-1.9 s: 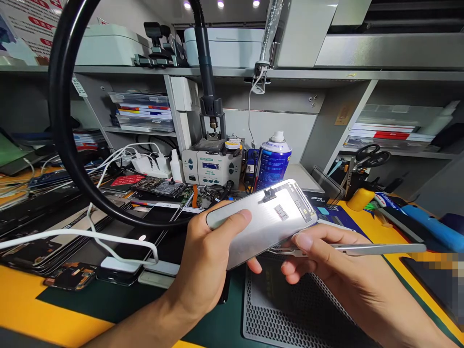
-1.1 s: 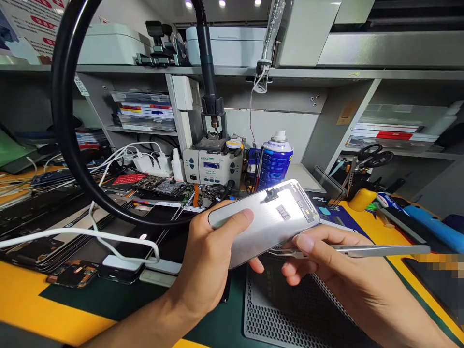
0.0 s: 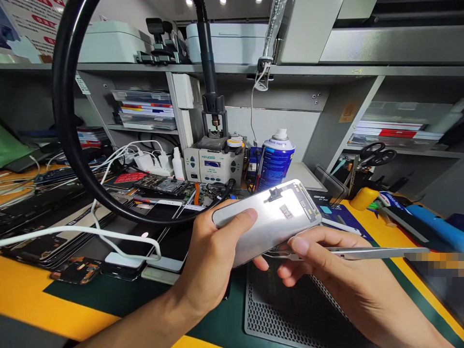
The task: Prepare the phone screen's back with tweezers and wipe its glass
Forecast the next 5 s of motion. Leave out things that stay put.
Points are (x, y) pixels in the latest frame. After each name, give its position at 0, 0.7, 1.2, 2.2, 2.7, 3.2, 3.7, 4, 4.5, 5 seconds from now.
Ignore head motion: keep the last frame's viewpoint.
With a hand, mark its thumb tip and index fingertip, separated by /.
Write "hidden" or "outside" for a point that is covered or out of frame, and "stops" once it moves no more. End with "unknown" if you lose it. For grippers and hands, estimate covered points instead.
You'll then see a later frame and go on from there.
phone screen with silver back: (267, 221) (268, 222) (268, 223) (265, 219) (255, 212) (242, 204) (240, 201) (244, 203) (247, 206) (250, 211)
long metal tweezers: (348, 253) (350, 251) (355, 253) (358, 253) (395, 256) (367, 221) (325, 206) (318, 222) (321, 225) (322, 226)
left hand: (260, 209)/(265, 217) (259, 207)/(270, 207) (258, 209)/(269, 215) (255, 207)/(264, 210) (250, 202)/(255, 204) (242, 193)/(238, 192) (241, 192)/(237, 191) (245, 195)/(242, 196) (248, 198)/(244, 194) (253, 202)/(249, 199)
right hand: (295, 244)/(288, 255) (298, 239)/(290, 245) (300, 239)/(295, 246) (299, 238)/(297, 248) (317, 225)/(309, 253) (331, 197)/(337, 237) (318, 219)/(355, 231) (316, 230)/(333, 234) (320, 227)/(323, 228) (319, 223)/(325, 226)

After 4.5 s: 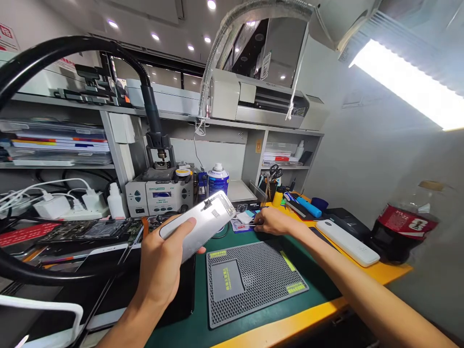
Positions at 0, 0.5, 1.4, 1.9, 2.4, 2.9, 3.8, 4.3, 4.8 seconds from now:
phone screen with silver back: (199, 224) (202, 227) (206, 232) stops
long metal tweezers: (254, 224) (255, 225) hidden hidden hidden hidden (263, 228) (275, 234) hidden
left hand: (198, 218)/(196, 216) (202, 219)/(200, 219) (209, 222)/(207, 220) (213, 226)/(201, 222) (215, 226)/(205, 222) (209, 224)/(206, 219) stops
right hand: (254, 226)/(256, 226) (253, 224)/(258, 224) (261, 226)/(263, 226) (268, 222)/(266, 222) (267, 231)/(265, 232) (268, 222)/(263, 222) (268, 220)/(263, 221) (277, 224)/(272, 226) unknown

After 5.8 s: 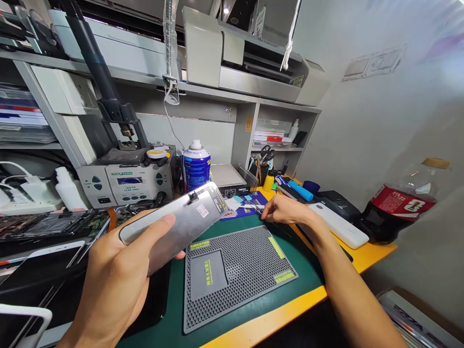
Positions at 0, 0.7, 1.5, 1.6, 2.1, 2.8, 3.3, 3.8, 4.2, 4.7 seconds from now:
phone screen with silver back: (175, 227) (175, 227) (176, 228) (175, 228) (185, 231) (206, 244) (205, 246) (208, 245) (204, 240) (212, 254)
small slim silver tool: (253, 206) (255, 205) (261, 190) (256, 188) hidden hidden hidden hidden hidden hidden
left hand: (174, 217)/(174, 214) (176, 215)/(176, 212) (178, 216)/(174, 213) (178, 217)/(174, 211) (187, 217)/(189, 217) (204, 228)/(211, 232) (207, 232)/(215, 234) (205, 228)/(205, 236) (196, 221)/(197, 224) (196, 225)/(193, 225)
right hand: (271, 219)/(263, 221) (264, 207)/(266, 206) (262, 193)/(265, 195) (258, 188)/(262, 192) (250, 186)/(255, 191) (234, 215)/(226, 219) (222, 226)/(223, 228) (230, 230)/(223, 229) (226, 235)/(224, 232) (233, 242)/(230, 240)

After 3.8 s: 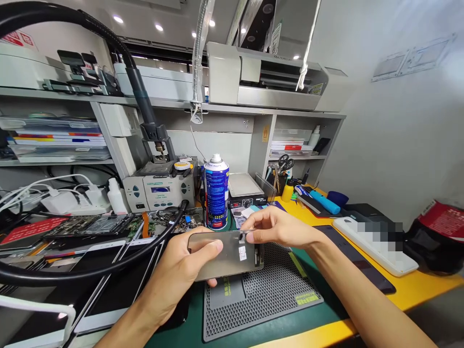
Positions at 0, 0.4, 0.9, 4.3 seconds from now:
phone screen with silver back: (227, 254) (223, 249) (231, 263) hidden
left hand: (224, 238)/(225, 245) (216, 230)/(217, 233) (216, 233)/(212, 233) (186, 343)/(193, 344)
right hand: (248, 242)/(241, 239) (244, 246)/(242, 242) (251, 253)/(248, 251) unknown

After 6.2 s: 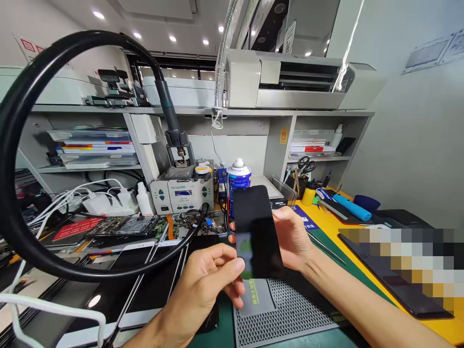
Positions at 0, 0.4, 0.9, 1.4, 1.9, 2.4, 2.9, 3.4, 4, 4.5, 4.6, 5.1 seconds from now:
phone screen with silver back: (257, 233) (242, 222) (225, 249) (216, 261) (219, 267) (221, 274) (229, 285) (239, 289) (240, 291) stops
small white wipe: (271, 219) (271, 219) (271, 219) (271, 219) (271, 218) (268, 212) (244, 225) (252, 241) (256, 237) (259, 234) (253, 239) (257, 237)
left hand: (246, 258)/(245, 273) (235, 251)/(232, 258) (197, 219)/(236, 228) (198, 222)/(237, 234) (209, 226)/(240, 241) (219, 231)/(249, 257) (222, 235)/(257, 261) (228, 242)/(268, 301) (230, 240)/(272, 301) (227, 244)/(272, 303) (228, 244)/(272, 306) (228, 245)/(269, 308)
right hand: (272, 215)/(241, 218) (255, 221)/(258, 227) (242, 249)/(253, 262) (237, 246)/(243, 269) (280, 213)/(282, 214) (273, 212)/(275, 216) (253, 229)/(249, 238) (256, 244)/(250, 241) (257, 240)/(257, 247) (260, 235)/(254, 238) (257, 240)/(249, 242) (259, 239)/(251, 238)

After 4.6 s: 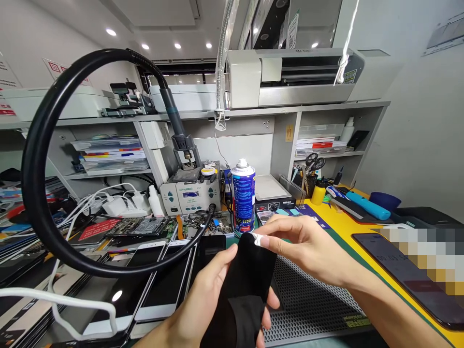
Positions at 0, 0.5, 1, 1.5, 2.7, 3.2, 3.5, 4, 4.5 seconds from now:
phone screen with silver back: (245, 291) (245, 293) (248, 303) (248, 307) (215, 256) (200, 252) (196, 253) (212, 259) (222, 270)
small white wipe: (258, 239) (262, 237) (253, 247) (256, 245) hidden (206, 274) (208, 279) (237, 270) (240, 221)
left hand: (233, 244)/(277, 306) (233, 244)/(274, 308) (241, 249)/(279, 321) (235, 244)/(281, 313) (190, 221)/(233, 224) (177, 220)/(217, 223) (177, 221)/(215, 226) (201, 222)/(232, 229) (209, 227)/(244, 245)
right hand: (260, 240)/(253, 242) (262, 239)/(255, 238) (253, 249)/(254, 257) (248, 249)/(251, 240) unknown

